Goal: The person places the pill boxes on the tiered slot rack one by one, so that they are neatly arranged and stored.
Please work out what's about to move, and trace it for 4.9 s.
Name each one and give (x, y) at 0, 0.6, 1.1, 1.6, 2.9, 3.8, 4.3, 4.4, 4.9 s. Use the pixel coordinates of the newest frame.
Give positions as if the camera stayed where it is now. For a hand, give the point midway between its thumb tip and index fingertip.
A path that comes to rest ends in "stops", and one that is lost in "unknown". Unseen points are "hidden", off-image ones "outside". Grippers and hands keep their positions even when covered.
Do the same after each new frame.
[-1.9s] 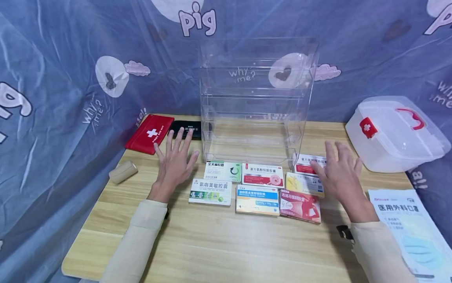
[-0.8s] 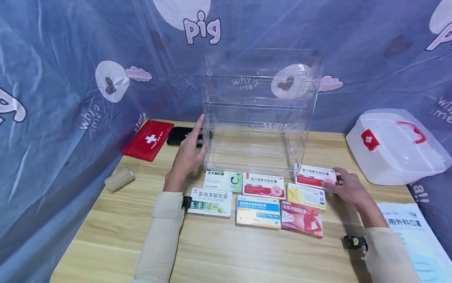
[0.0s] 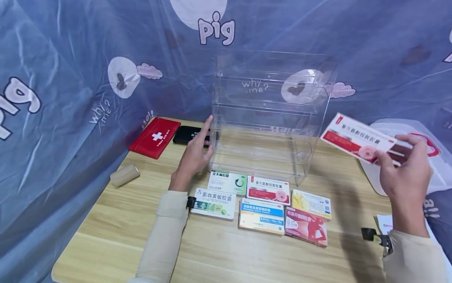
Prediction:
red and white pill box: (359, 138) (333, 61) (287, 49) (267, 62) (243, 62) stops
right hand: (399, 141) (375, 50) (320, 34) (299, 51) (278, 48) (353, 126) (335, 194) (334, 198) (330, 206)

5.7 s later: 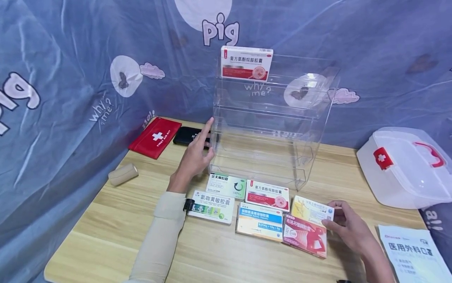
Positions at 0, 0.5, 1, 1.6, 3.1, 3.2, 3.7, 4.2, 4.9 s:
yellow and white pill box: (312, 211) (313, 212) (316, 203) (324, 154) (315, 61) (313, 66) (298, 70) (292, 71) (293, 70)
right hand: (333, 215) (336, 215) (340, 208) (353, 157) (346, 48) (345, 50) (334, 61) (319, 63) (340, 90)

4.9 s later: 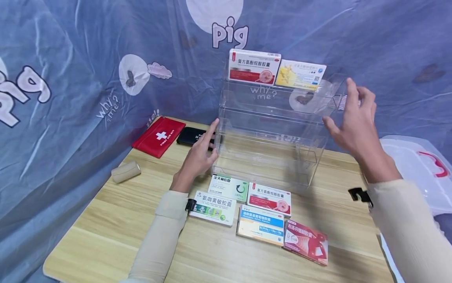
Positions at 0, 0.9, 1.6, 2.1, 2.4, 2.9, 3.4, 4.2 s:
red pill box with figure: (306, 241) (306, 241) (306, 241) (306, 242) (307, 239) (311, 194) (298, 118) (283, 97)
right hand: (346, 96) (332, 228) (321, 247) (321, 246) (326, 241) (335, 195) (324, 116) (310, 94)

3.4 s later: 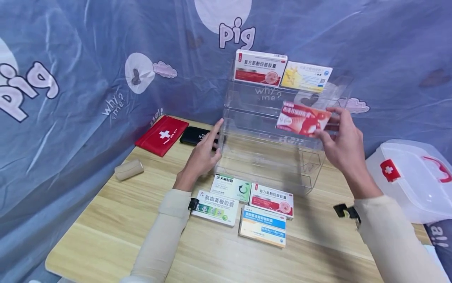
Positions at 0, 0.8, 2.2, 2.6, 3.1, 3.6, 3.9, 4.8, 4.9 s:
red pill box with figure: (304, 119) (289, 99) (249, 96) stops
blue, white and orange pill box: (263, 226) (263, 226) (263, 226) (263, 226) (263, 226) (263, 226) (263, 226) (270, 233) (271, 234)
right hand: (330, 119) (315, 96) (272, 93) (278, 99) (294, 141) (298, 196) (287, 221) (292, 236) (294, 238)

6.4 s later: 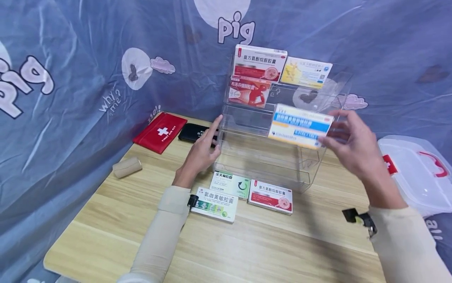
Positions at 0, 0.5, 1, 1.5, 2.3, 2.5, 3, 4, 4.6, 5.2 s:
blue, white and orange pill box: (300, 127) (312, 85) (309, 92) (304, 97) (292, 99) stops
red and white pill box: (270, 197) (270, 197) (270, 197) (270, 197) (270, 197) (270, 197) (270, 197) (274, 201) (281, 213) (279, 201)
right hand: (332, 128) (344, 76) (342, 82) (336, 87) (321, 92) (323, 95) (317, 145) (297, 208) (301, 213) (303, 199)

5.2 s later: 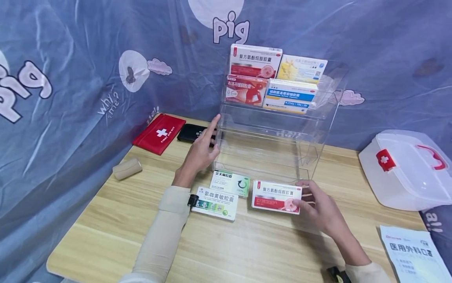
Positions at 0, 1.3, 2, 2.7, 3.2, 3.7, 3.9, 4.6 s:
red and white pill box: (277, 197) (278, 120) (252, 118) (245, 118) stops
white pill box with green band: (215, 203) (215, 203) (215, 203) (215, 203) (215, 203) (219, 205) (227, 207) (238, 220)
right hand: (301, 195) (304, 117) (277, 115) (272, 121) (243, 188) (246, 206) (253, 206) (261, 218)

